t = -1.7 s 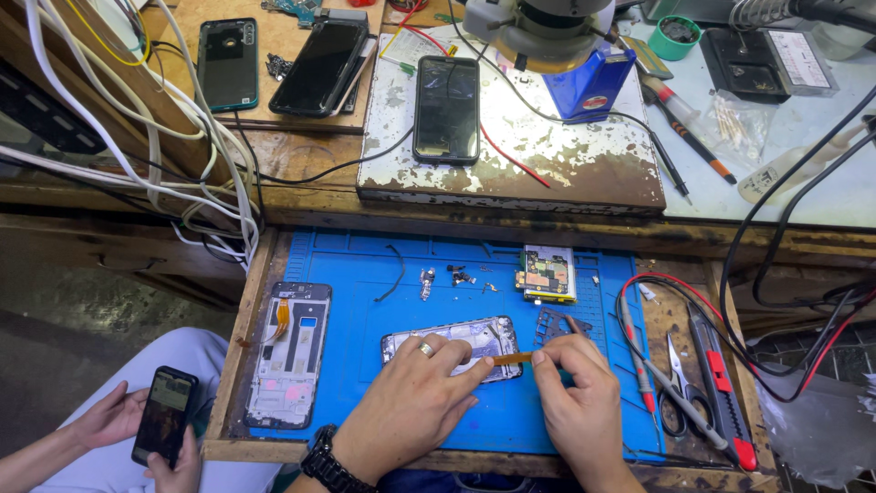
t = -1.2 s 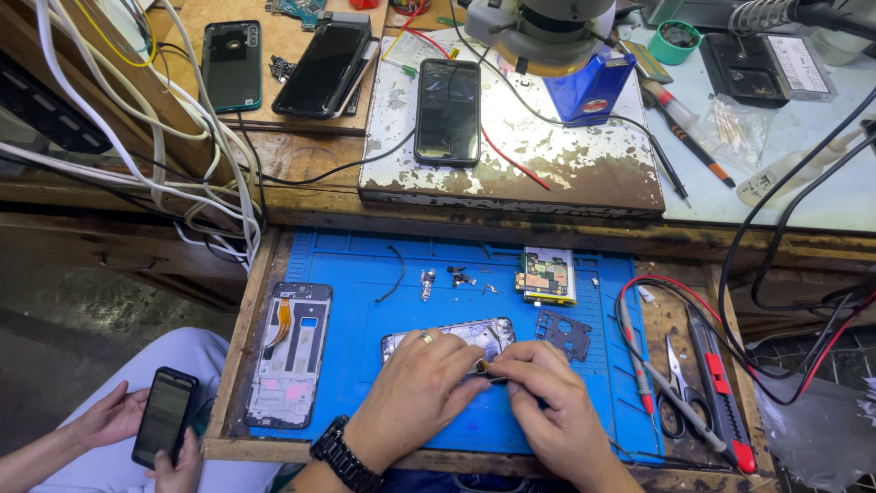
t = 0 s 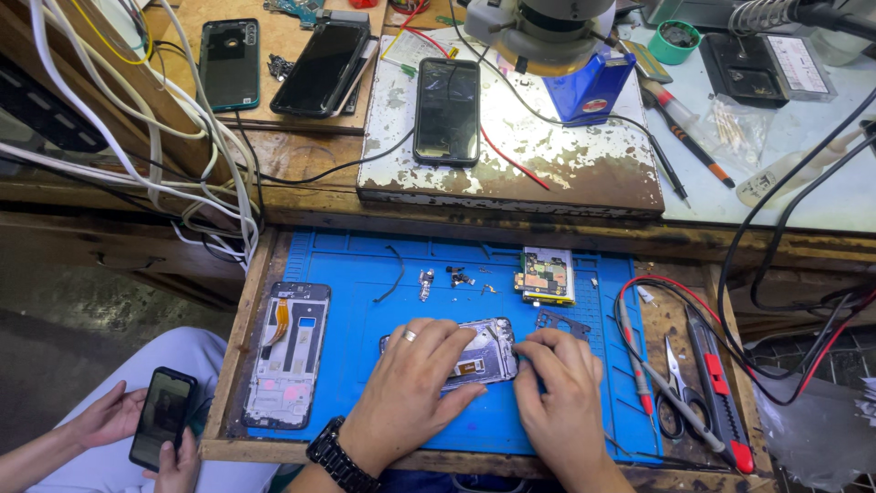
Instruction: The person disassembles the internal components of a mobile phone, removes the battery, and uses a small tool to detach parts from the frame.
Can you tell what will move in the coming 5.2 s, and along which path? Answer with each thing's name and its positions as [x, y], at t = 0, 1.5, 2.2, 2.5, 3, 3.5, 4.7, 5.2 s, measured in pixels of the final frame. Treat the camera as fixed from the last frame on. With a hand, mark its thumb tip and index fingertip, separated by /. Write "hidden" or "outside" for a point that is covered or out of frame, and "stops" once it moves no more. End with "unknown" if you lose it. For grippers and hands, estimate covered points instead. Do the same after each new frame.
thin brown pry tool: hidden [535, 360] [545, 362] [545, 365] [546, 369] [562, 374] stops
left hand: [478, 393]/[471, 336] [418, 409]/[410, 315] [410, 390]/[393, 311] [413, 388]/[394, 313] [414, 386]/[400, 316] [420, 377]/[421, 339] [519, 418]/[519, 370] [528, 306]/[513, 293]
right hand: [521, 368]/[517, 351] [540, 394]/[540, 377] [558, 409]/[555, 377] [562, 405]/[555, 376] [550, 404]/[551, 380] [598, 313]/[605, 295] [555, 308]/[562, 267] [567, 303]/[567, 272]

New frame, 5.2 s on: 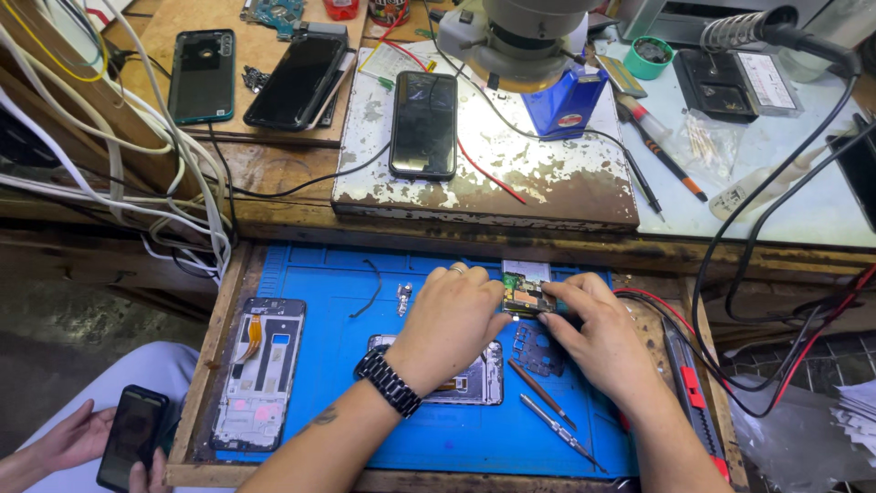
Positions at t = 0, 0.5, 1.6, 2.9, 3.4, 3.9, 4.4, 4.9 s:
green phone motherboard: [524, 294] [533, 290] [507, 288] [503, 269] hidden hidden hidden hidden
white phone battery with yellow edges: [526, 279] [531, 297] [591, 290] [581, 287] [534, 296] [543, 302] [532, 301] [521, 286]
left hand: [506, 323]/[490, 310] [520, 294]/[517, 289] [493, 298]/[492, 294] [489, 285]/[486, 280] [513, 302]/[512, 279] [525, 314]/[525, 291] [519, 303]/[515, 282] [511, 295]/[496, 266]
right hand: [545, 319]/[546, 288] [560, 307]/[562, 281] [610, 293]/[593, 274] [602, 294]/[587, 269] [562, 306]/[548, 269] [532, 303]/[535, 274] [561, 293]/[542, 270] [537, 320]/[540, 265]

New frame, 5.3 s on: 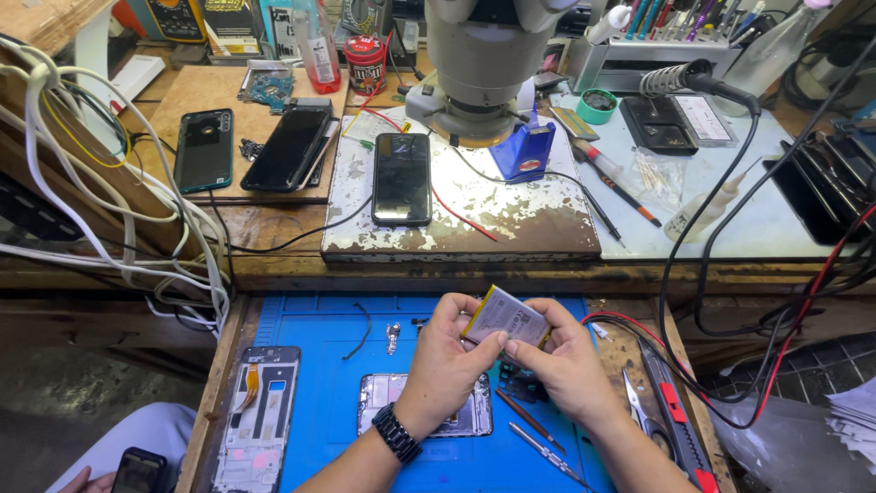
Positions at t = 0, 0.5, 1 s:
right hand: [508, 342]/[513, 310] [517, 336]/[516, 309] [513, 346]/[522, 293]

